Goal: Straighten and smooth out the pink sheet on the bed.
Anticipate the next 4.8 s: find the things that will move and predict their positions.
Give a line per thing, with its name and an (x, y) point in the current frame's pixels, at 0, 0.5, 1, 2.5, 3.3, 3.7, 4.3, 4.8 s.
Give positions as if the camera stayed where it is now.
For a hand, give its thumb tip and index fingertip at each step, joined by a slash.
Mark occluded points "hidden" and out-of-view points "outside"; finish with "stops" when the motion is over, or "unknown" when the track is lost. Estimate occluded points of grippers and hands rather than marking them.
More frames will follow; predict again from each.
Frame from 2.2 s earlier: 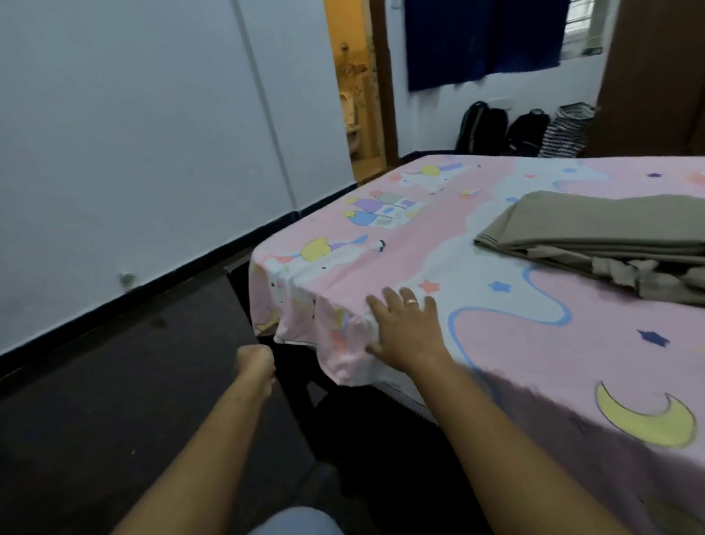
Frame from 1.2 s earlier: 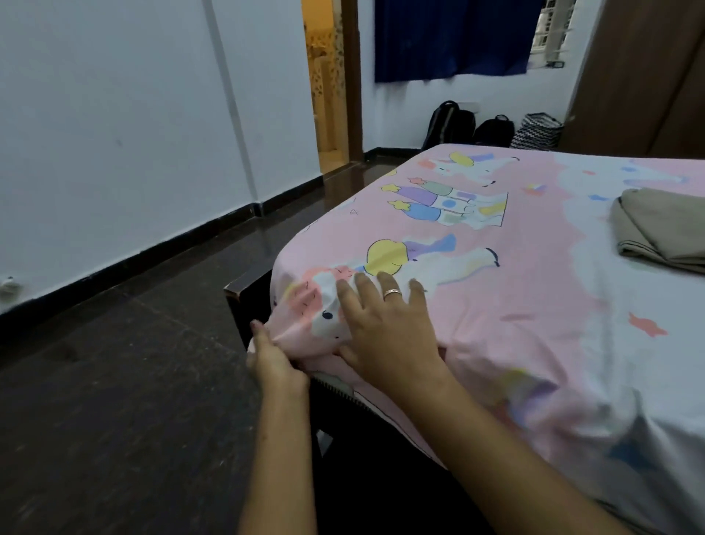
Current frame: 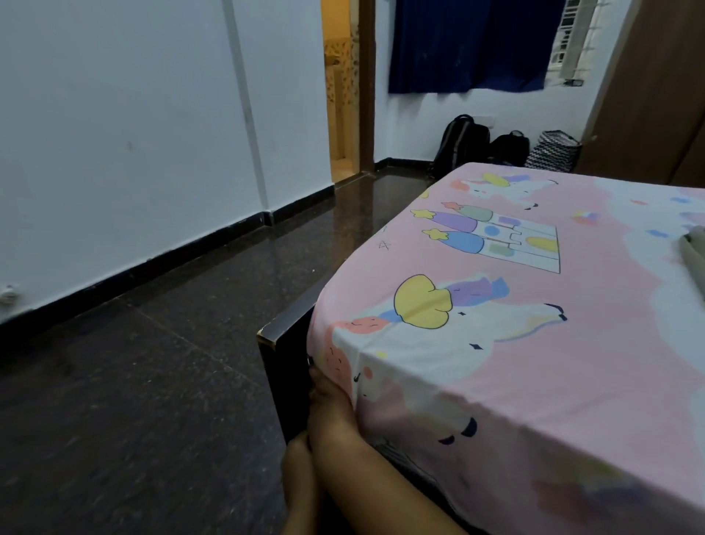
pink unicorn-print bed sheet: hidden hidden (666, 377) outside outside outside outside outside

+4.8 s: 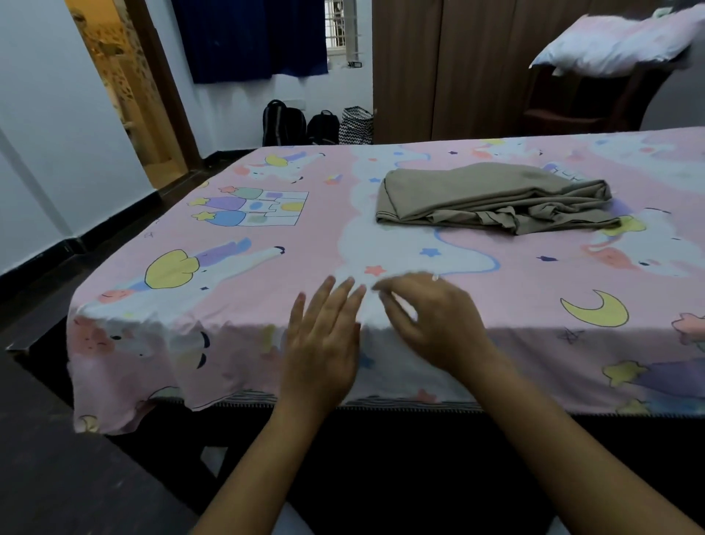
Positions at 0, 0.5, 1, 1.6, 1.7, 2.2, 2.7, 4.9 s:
pink unicorn-print bed sheet: (452, 263) (448, 257) (444, 257) (369, 271) (349, 270) (333, 271) (325, 271) (326, 277)
left hand: (353, 319)/(359, 286) (390, 323)/(366, 299) (419, 337)/(391, 295) (262, 342)/(220, 299) (231, 354)/(179, 303) (81, 355)/(123, 352) (98, 364)/(132, 375) (168, 442)/(169, 433)
right hand: (384, 293)/(377, 290) (396, 312)/(403, 300) (400, 298)/(398, 280) (263, 352)/(255, 288) (251, 364)/(231, 301) (248, 369)/(210, 310) (241, 374)/(208, 309) (199, 358)/(181, 300)

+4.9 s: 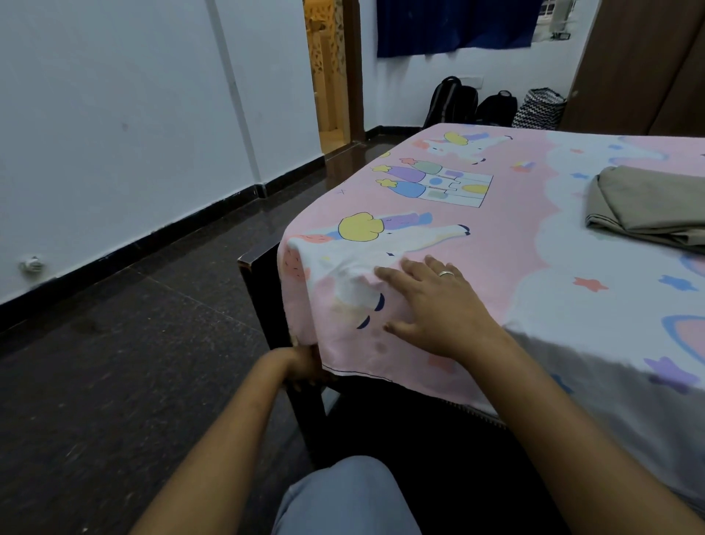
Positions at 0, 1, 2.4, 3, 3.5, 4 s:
pink unicorn-print bed sheet: (523, 276) (515, 274) (501, 277) (474, 271) stops
left hand: (323, 378)/(323, 371) (343, 356)/(343, 346) (368, 368)/(369, 363) (306, 326)/(293, 305) (314, 329)/(323, 340) (297, 320)/(289, 312)
right hand: (381, 318)/(376, 258) (382, 317)/(376, 262) (381, 319)/(366, 288) (357, 448)/(359, 416) (321, 386)/(341, 376) (313, 356)/(318, 340)

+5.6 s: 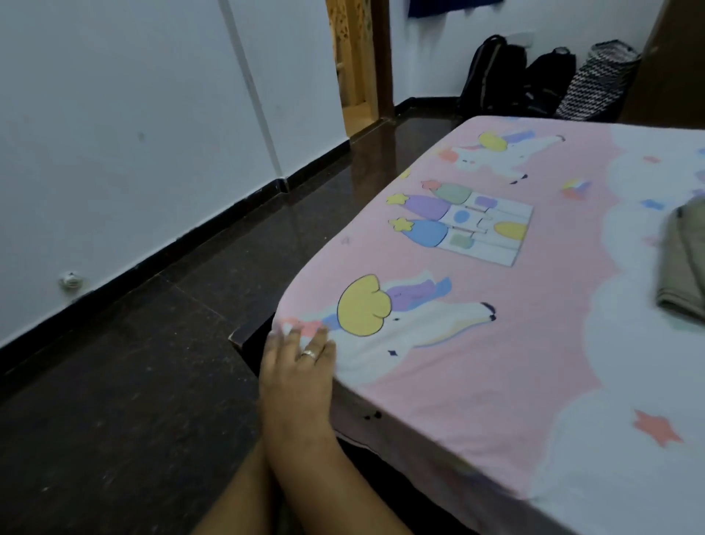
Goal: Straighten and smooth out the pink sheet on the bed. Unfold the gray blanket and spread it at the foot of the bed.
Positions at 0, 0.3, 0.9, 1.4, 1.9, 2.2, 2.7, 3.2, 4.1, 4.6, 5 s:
pink unicorn-print bed sheet: hidden hidden hidden hidden hidden (543, 43) outside outside outside (649, 18) outside
gray blanket: (685, 261) (685, 261) (685, 261) (685, 261) (685, 261) (685, 261) (685, 261) (685, 261) (685, 261) outside outside

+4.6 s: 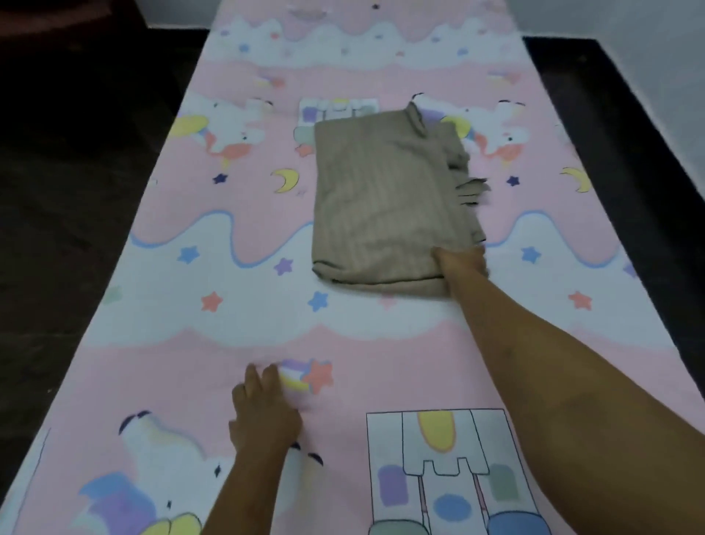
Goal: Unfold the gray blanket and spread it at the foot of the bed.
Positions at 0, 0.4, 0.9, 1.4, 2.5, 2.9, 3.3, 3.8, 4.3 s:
gray blanket: (388, 201) (356, 198) outside hidden hidden hidden hidden hidden hidden
left hand: (287, 397)/(267, 361) (280, 409)/(253, 365) unknown
right hand: (436, 249)/(473, 251) (386, 204)/(401, 203) unknown

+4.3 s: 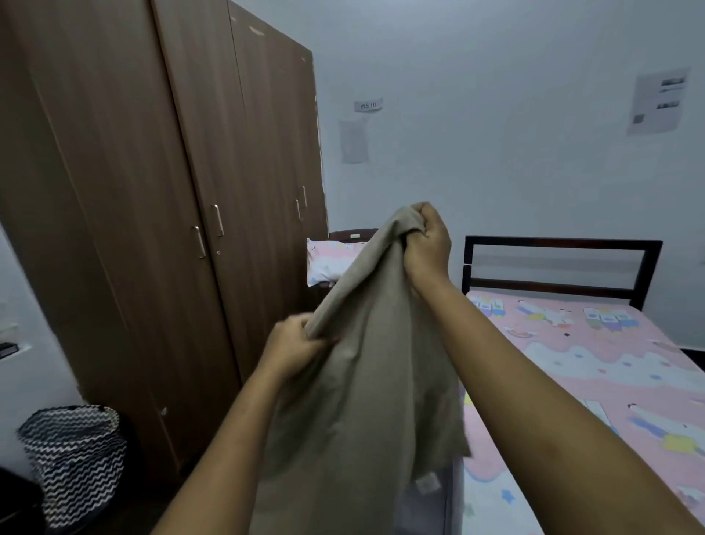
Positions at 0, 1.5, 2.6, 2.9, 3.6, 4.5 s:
gray blanket: (363, 386) (452, 418) (457, 421) (464, 430) (481, 412) (503, 394)
left hand: (337, 338)/(330, 333) (529, 324)/(534, 325) (495, 337)/(500, 345) (522, 353)/(526, 348) (460, 319)/(459, 311) (473, 251)/(485, 245)
right hand: (408, 227)/(401, 223) (538, 351)/(520, 349) (516, 347)/(504, 345) (532, 349)/(514, 346) (647, 362)/(616, 356) outside

